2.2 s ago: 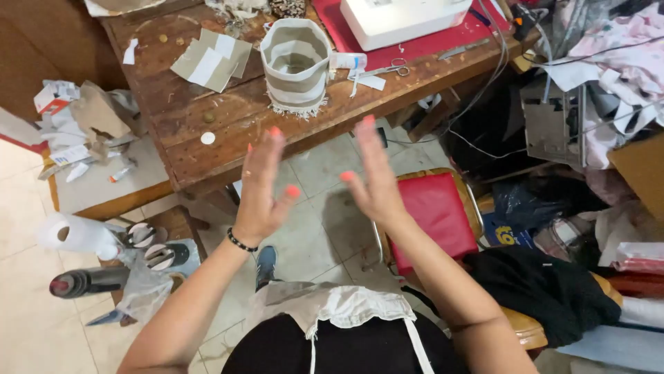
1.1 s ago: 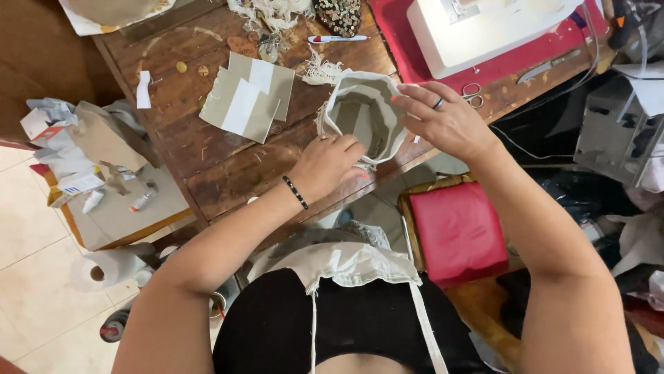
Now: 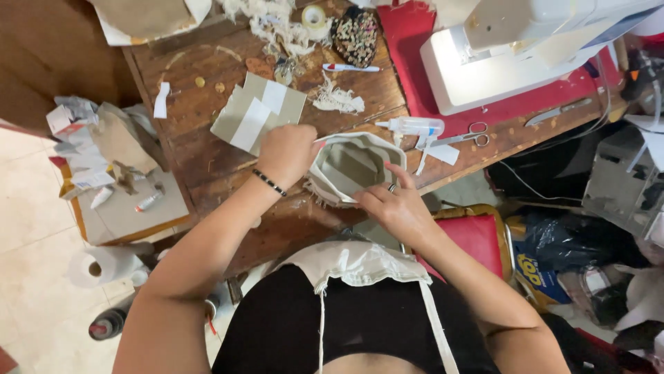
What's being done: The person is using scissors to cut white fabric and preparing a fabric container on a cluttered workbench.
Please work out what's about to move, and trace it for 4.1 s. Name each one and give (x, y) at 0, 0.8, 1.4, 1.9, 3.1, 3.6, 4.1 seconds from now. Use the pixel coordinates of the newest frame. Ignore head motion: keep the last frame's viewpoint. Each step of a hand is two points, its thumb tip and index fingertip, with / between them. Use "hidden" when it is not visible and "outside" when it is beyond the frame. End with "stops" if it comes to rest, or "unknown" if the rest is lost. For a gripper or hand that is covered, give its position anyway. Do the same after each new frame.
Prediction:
striped fabric basket: (355, 168) (334, 148) (329, 146) (341, 149) stops
large off-white fabric piece: hidden hidden hidden outside outside outside (320, 19)
left hand: (322, 146)/(309, 149) (192, 66)/(207, 20) (337, 189)/(338, 185) (412, 113)/(417, 94) unknown
right hand: (355, 200)/(358, 197) (377, 184)/(383, 170) (407, 190)/(409, 183) (457, 185)/(456, 174) outside unknown

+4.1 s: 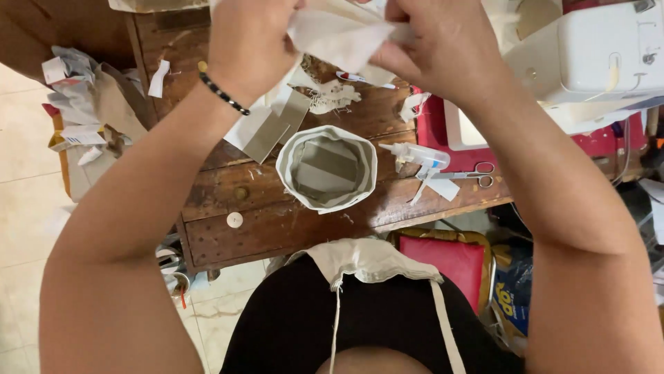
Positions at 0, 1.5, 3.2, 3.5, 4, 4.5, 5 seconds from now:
large off-white fabric piece: (337, 33) (310, 102) (396, 18) (361, 74) (355, 74) (365, 63) (375, 36)
metal scissors: (467, 175) (467, 175) (467, 175) (467, 175) (467, 175) (477, 183) (532, 169)
left hand: (282, 25)/(298, 13) (248, 139)/(262, 133) (309, 23)/outside (356, 61)/(350, 43) (344, 53)/(290, 10) (361, 68)/(369, 23) (445, 76)/(418, 13)
right hand: (364, 49)/(402, 27) (431, 213)/(422, 202) (485, 29)/(479, 32) (439, 123)/(427, 105) (491, 183)/(483, 168) (505, 190)/(497, 179) (528, 226)/(491, 182)

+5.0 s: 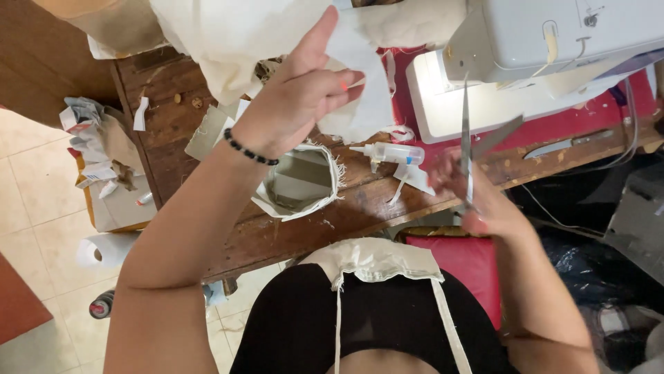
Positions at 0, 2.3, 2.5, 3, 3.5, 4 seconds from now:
large off-white fabric piece: (296, 47) hidden (249, 61) (273, 165) (252, 161) (277, 142)
metal scissors: (468, 156) hidden (536, 106) (391, 234) (424, 156) (418, 152)

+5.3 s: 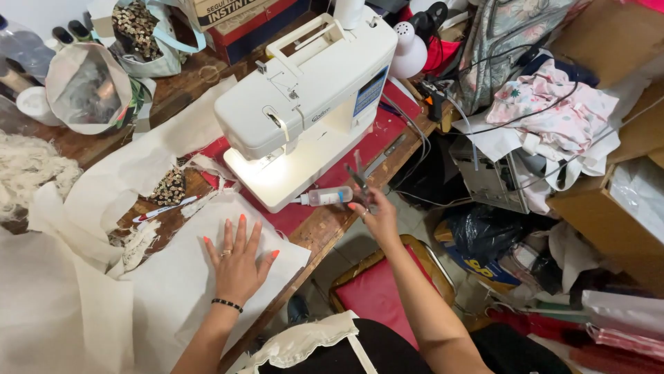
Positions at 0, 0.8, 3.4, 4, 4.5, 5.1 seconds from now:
metal scissors: (360, 185) (369, 164) stops
white rectangular interfacing strip: hidden hidden (419, 137) (298, 296) outside (201, 341)
right hand: (345, 207)/(356, 191) (357, 176)/(369, 169) (481, 151)/(459, 163) (328, 251)/(318, 256) outside (228, 339)/(235, 333)

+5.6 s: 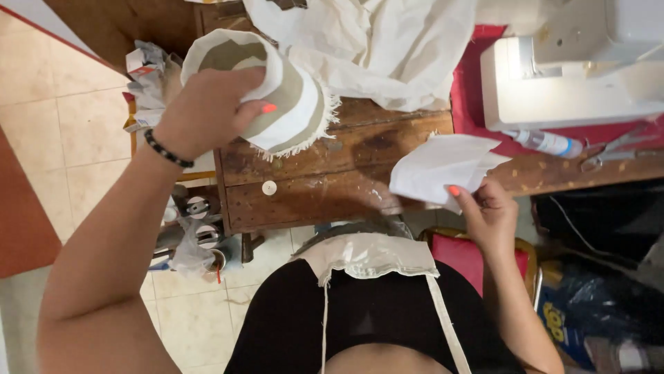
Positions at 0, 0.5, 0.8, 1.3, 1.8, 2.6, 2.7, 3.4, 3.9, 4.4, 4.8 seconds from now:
striped fabric basket: (265, 96) (343, 150) (337, 149) stops
white rectangular interfacing strip: (444, 168) (462, 255) (478, 207) (339, 161) (374, 131) (492, 149) (502, 159) (485, 157) (441, 118) (442, 247) (394, 271)
left hand: (265, 105)/(249, 99) (344, 183)/(380, 162) (375, 232)/(391, 179) (275, 147)/(255, 174) (264, 154)/(237, 122) (342, 173)/(354, 165) (346, 180)/(356, 165) (342, 157)/(342, 157) (354, 154)/(360, 49) (393, 274)/(381, 283) (382, 273)/(364, 273)
right hand: (455, 189)/(463, 192) (488, 253)/(492, 253) (451, 206)/(478, 219) (419, 146)/(425, 131) (544, 175)/(570, 160) (577, 176)/(633, 181) (554, 173)/(598, 171) (520, 188)/(558, 200) (475, 129)/(508, 101) (527, 232)/(540, 177) (402, 302)/(411, 258)

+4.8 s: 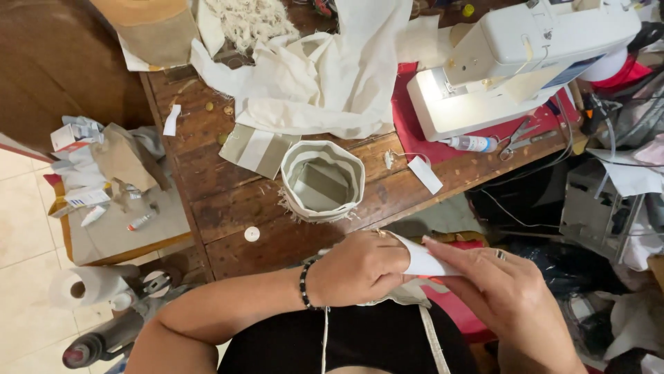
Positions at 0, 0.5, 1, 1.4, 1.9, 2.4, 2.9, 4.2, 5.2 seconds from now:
striped fabric basket: (322, 181) (322, 181) (322, 181) (322, 181) (322, 181) (322, 181) (322, 181) (445, 109) (369, 150)
large off-white fabric piece: (322, 81) (322, 81) (337, 79) (376, 60) (318, 57) (280, 55) (274, 127) (273, 172) (259, 176)
white rectangular interfacing strip: (423, 260) (409, 158) outside hidden hidden hidden hidden hidden hidden
left hand: (411, 266)/(397, 270) (398, 147)/(410, 153) (346, 40)/(323, 36) outside unknown
right hand: (436, 285)/(437, 242) (441, 189)/(431, 166) outside (433, 7)/outside unknown

